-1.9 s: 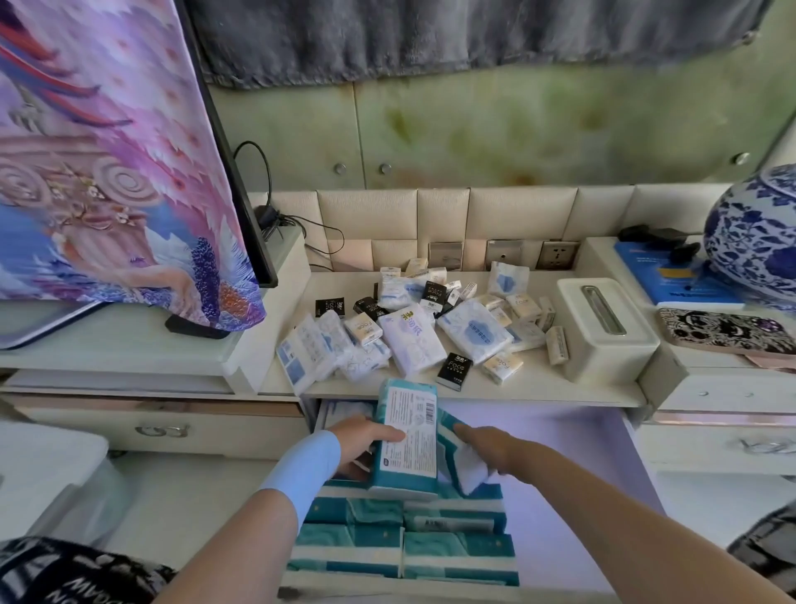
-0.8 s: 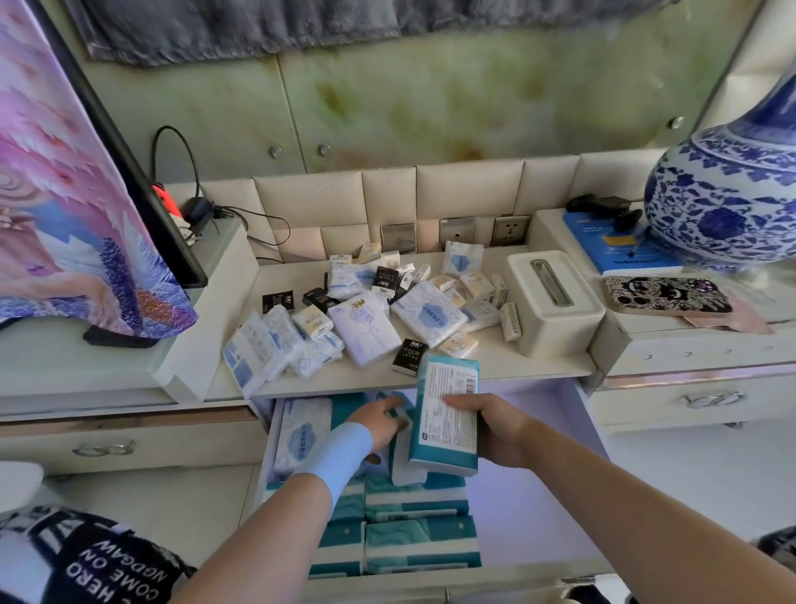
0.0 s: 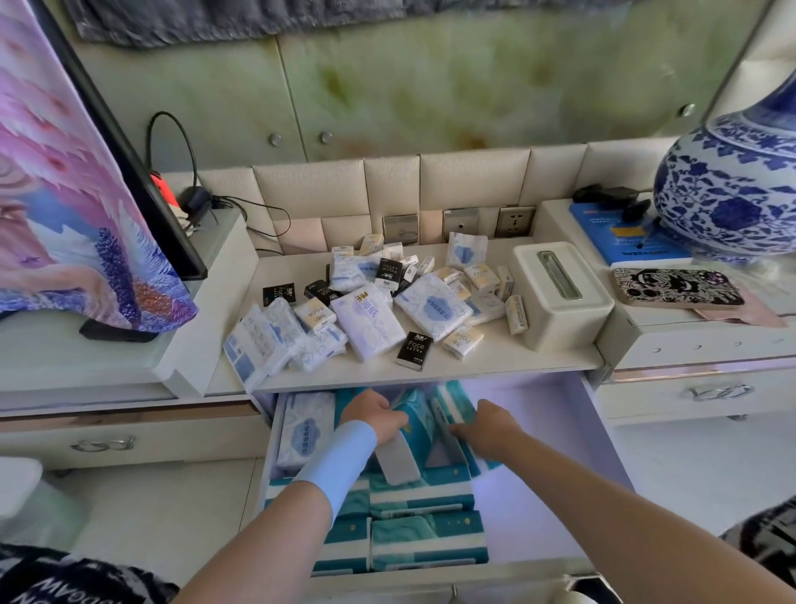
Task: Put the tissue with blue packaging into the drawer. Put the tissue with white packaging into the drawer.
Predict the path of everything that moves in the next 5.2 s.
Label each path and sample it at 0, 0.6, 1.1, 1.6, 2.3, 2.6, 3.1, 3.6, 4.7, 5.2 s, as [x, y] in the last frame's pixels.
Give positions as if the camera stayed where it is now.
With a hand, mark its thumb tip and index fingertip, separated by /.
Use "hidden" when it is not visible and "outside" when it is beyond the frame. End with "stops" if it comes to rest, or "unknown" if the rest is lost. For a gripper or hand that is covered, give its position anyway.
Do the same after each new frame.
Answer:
teal tissue pack: [460, 423] [442, 408] [452, 415] [442, 414] [419, 426] [420, 426] [426, 429] stops
teal tissue pack: [405, 437] [403, 430] [395, 426] [391, 423] [387, 427] stops
white tissue pack with blue cloud: [433, 305] [433, 305] [433, 305] [433, 305] [433, 305] [433, 305] [433, 305] [420, 288] [248, 346] [273, 422]
white tissue pack with blue labels: [252, 345] [252, 345] [252, 345] [252, 345] [252, 345] [252, 345] [252, 345] [252, 345] [239, 363] [255, 427]
left hand: [401, 422]/[387, 413] [400, 419]/[377, 407] [394, 440]/[394, 418] [397, 448]/[402, 420] [397, 480]/[397, 416] [393, 461]/[392, 417] [380, 337]/[385, 313] [376, 328]/[371, 300] [242, 363]/[241, 365] [254, 421]/[257, 416]
right hand: [449, 424]/[477, 416] [439, 412]/[451, 416] [388, 419]/[390, 424] [444, 418]/[448, 406] [422, 451]/[430, 422] [431, 442]/[436, 418] [444, 324]/[459, 299] [430, 288]/[452, 286] [240, 348]/[267, 329] [266, 407]/[276, 419]

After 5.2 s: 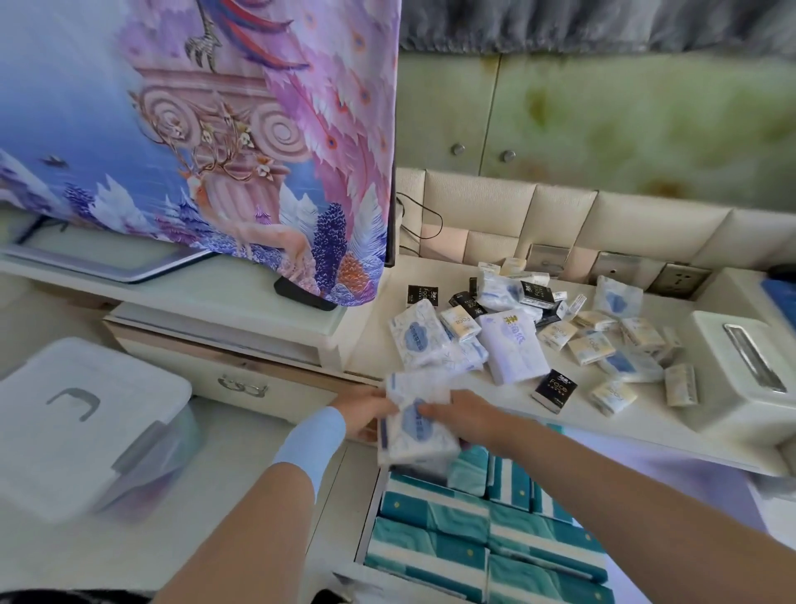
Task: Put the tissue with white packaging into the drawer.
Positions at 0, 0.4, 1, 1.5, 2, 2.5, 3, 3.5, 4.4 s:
white tissue pack with blue cloud: [419, 420] [434, 438] [427, 436] [430, 435] [441, 440] stops
lavender-white tissue pack: [512, 345] [512, 345] [512, 345] [512, 345] [512, 345] [509, 335] [546, 348] [645, 503] outside
left hand: [395, 411]/[395, 407] [419, 454]/[407, 421] [404, 442]/[421, 409] [410, 444]/[427, 411] [438, 396]/[441, 386] [506, 364]/[494, 339] [536, 352]/[520, 325] [577, 484]/[574, 459] [596, 504]/[605, 487]
right hand: [416, 403]/[420, 417] [441, 433]/[452, 433] [436, 444]/[449, 428] [440, 447]/[438, 417] [475, 398]/[469, 400] [502, 367]/[539, 342] [547, 351]/[547, 347] [683, 519]/[668, 516] [673, 565]/[641, 559]

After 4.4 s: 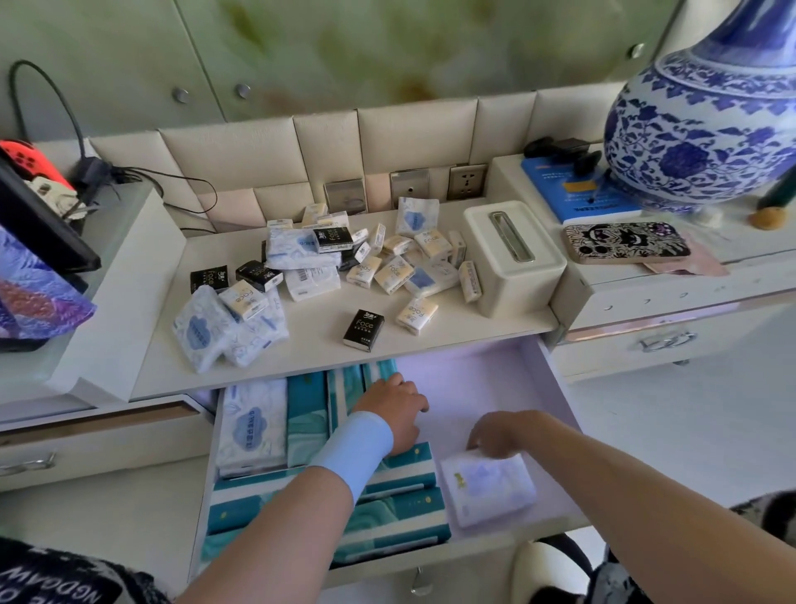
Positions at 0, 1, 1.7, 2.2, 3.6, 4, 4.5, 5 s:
lavender-white tissue pack: [489, 486] [479, 486] [468, 488] [464, 477] stops
lavender-white tissue pack: [312, 281] [312, 281] [312, 281] [312, 281] hidden [299, 283] [301, 296] [217, 280]
left hand: [416, 420]/[427, 399] [440, 470]/[458, 471] [439, 444]/[449, 431] [416, 406]/[433, 399] [221, 274]/[235, 253] [283, 277]/[267, 264] [294, 280]/[283, 291] [209, 269]/[215, 279]
right hand: [491, 439]/[474, 443] [479, 463]/[485, 444] [485, 477]/[486, 461] [486, 456]/[453, 428] [282, 270]/[284, 265] [301, 275]/[327, 273] [301, 286]/[309, 296] [308, 271]/[296, 250]

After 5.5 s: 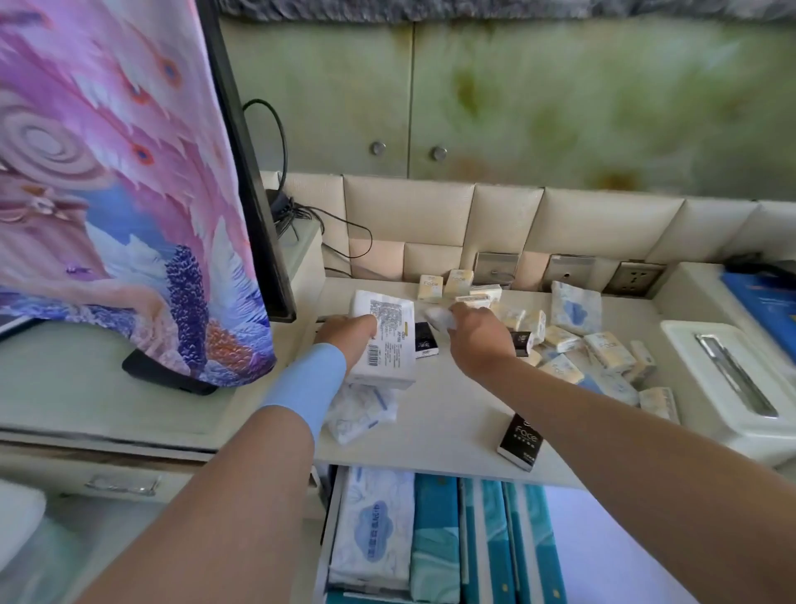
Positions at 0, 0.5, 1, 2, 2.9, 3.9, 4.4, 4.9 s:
lavender-white tissue pack: [382, 339] [519, 408] outside outside outside hidden hidden hidden
white tissue pack with blue labels: [444, 321] [560, 410] [650, 599] outside outside outside outside outside
left hand: [374, 329]/[372, 335] [515, 411]/[528, 406] [608, 571]/[578, 537] outside [656, 599]/[642, 584] outside/[652, 587] outside/[637, 597] [415, 401]/[416, 384]
right hand: [457, 323]/[456, 315] [594, 386]/[578, 387] [659, 570]/[648, 544] outside outside outside outside/[656, 582] [482, 440]/[466, 419]

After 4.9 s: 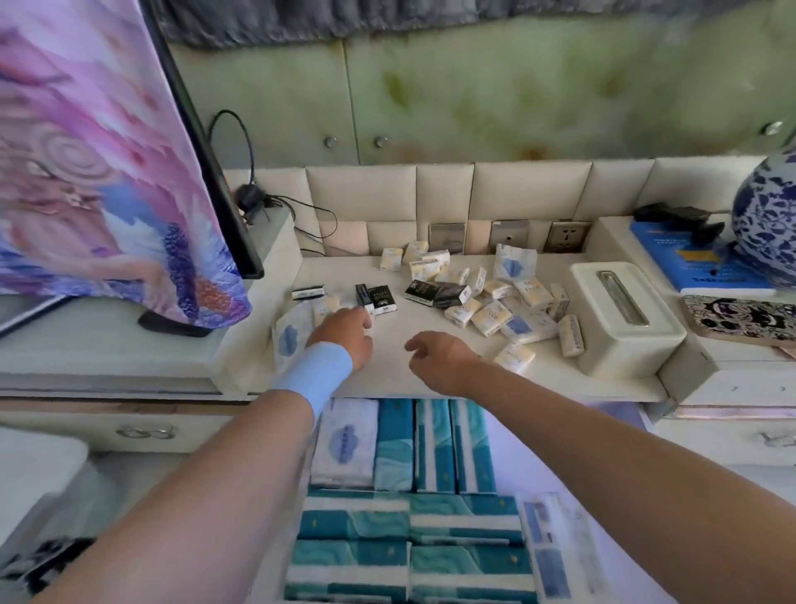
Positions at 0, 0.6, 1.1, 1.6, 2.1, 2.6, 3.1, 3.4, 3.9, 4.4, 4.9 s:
bunch of white tissue packs with blue clouds: [297, 336] [336, 342] [347, 338] [351, 331] [353, 333] [414, 341] [558, 423] [623, 457] [599, 458] [556, 449] [512, 445]
small yellow-white tissue packet: [326, 309] [381, 317] [428, 323] stops
left hand: [365, 336]/[367, 325] [303, 341]/[316, 336] [332, 341]/[321, 340] [339, 318]/[326, 323] [335, 324]/[324, 324] [401, 345]/[395, 327] [570, 440]/[533, 363] [596, 481]/[565, 403] [547, 494]/[543, 455] [495, 451]/[514, 424] [498, 448]/[512, 410]
right hand: [414, 357]/[406, 346] [328, 318]/[340, 301] [366, 310]/[373, 306] [335, 319]/[358, 302] [333, 319]/[355, 323] [397, 337]/[406, 329] [549, 440]/[555, 392] [617, 469]/[635, 404] [594, 449]/[627, 430] [559, 434]/[558, 441] [536, 446]/[523, 446]

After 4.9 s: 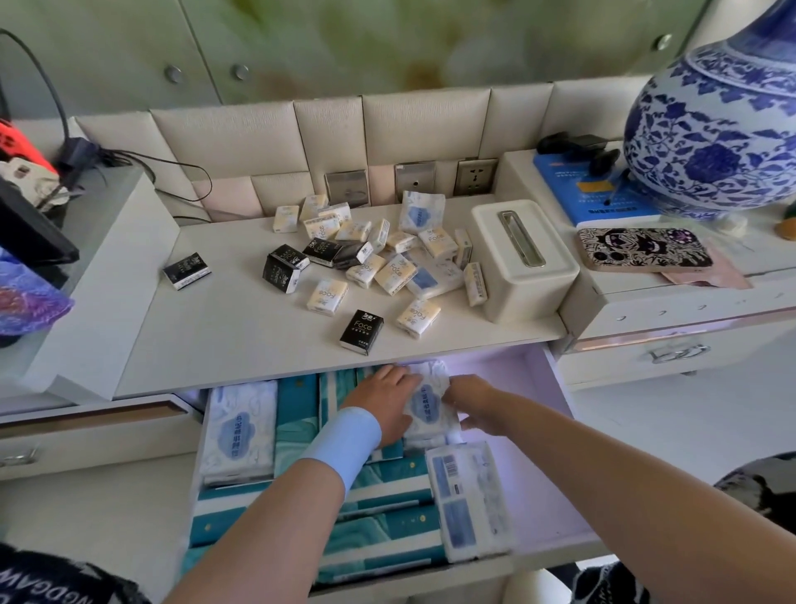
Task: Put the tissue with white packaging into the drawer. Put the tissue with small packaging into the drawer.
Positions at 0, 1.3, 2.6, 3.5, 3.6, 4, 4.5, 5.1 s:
bunch of white tissue packs with blue clouds: [427, 402] [422, 399] [455, 394] [430, 383] stops
left hand: [407, 411]/[421, 370] [409, 426]/[416, 387] [411, 424]/[418, 379] [408, 418]/[423, 414] [411, 432]/[423, 428] [413, 404]/[434, 395] [409, 385]/[422, 373] [385, 293]/[398, 264]
right hand: [446, 402]/[435, 403] [434, 408]/[424, 399] [450, 391]/[452, 393] [467, 403]/[460, 404] [464, 402]/[457, 402] [472, 397]/[455, 389] [479, 375]/[468, 368] [445, 284]/[443, 274]

